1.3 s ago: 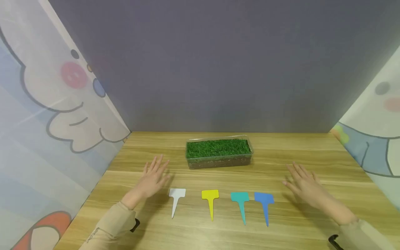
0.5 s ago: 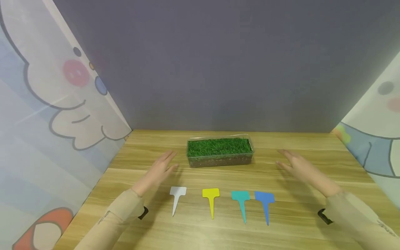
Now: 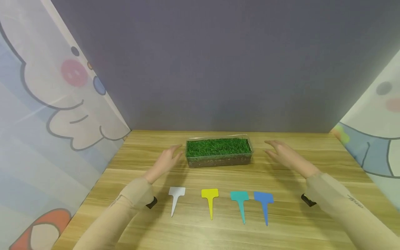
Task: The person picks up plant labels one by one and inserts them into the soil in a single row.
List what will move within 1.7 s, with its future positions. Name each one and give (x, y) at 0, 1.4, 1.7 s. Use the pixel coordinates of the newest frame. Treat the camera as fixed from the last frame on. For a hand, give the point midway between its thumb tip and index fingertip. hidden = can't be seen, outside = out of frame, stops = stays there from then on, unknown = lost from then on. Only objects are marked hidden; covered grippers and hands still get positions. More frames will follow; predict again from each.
right hand: (268, 146) (254, 146) (254, 147)

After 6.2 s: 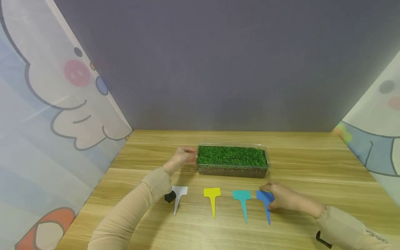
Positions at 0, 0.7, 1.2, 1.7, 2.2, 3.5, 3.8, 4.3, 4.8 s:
blue plant label: (266, 200) (266, 200) (266, 200) (266, 199) (268, 198) (275, 172) (272, 156) (267, 145) (263, 147)
right hand: (266, 204) (266, 206) (266, 206) (265, 206) (266, 205) (280, 167) (279, 151) (273, 141) (267, 143)

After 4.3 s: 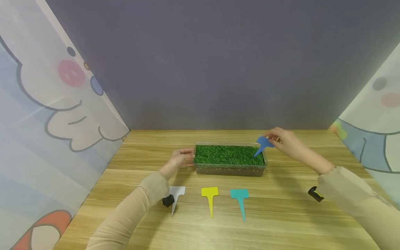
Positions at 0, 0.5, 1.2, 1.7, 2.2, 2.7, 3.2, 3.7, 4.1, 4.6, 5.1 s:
blue plant label: (264, 144) (260, 146) (257, 148) (256, 150) stops
right hand: (270, 140) (264, 142) (260, 144) (258, 147) (257, 149) (256, 149) (255, 150) (255, 150) (255, 148) (252, 149) (249, 154)

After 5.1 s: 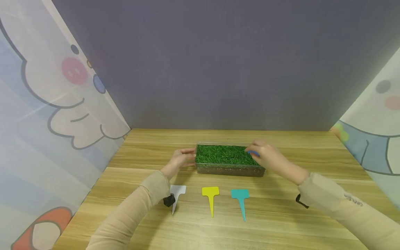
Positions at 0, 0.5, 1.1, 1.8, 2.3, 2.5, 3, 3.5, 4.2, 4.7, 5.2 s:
right hand: (250, 155) (248, 164) (243, 177) (240, 188) (240, 197) (240, 199) (239, 202) (239, 203) (240, 202) (240, 202) (241, 195)

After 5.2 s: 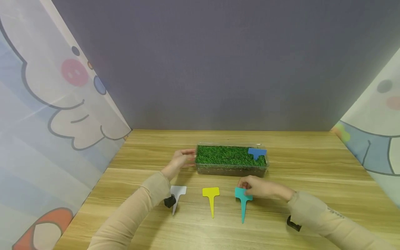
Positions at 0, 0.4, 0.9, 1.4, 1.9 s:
teal plant label: (244, 197) (243, 196) (244, 191) (243, 181) (241, 169)
right hand: (242, 196) (242, 195) (243, 190) (242, 180) (241, 167)

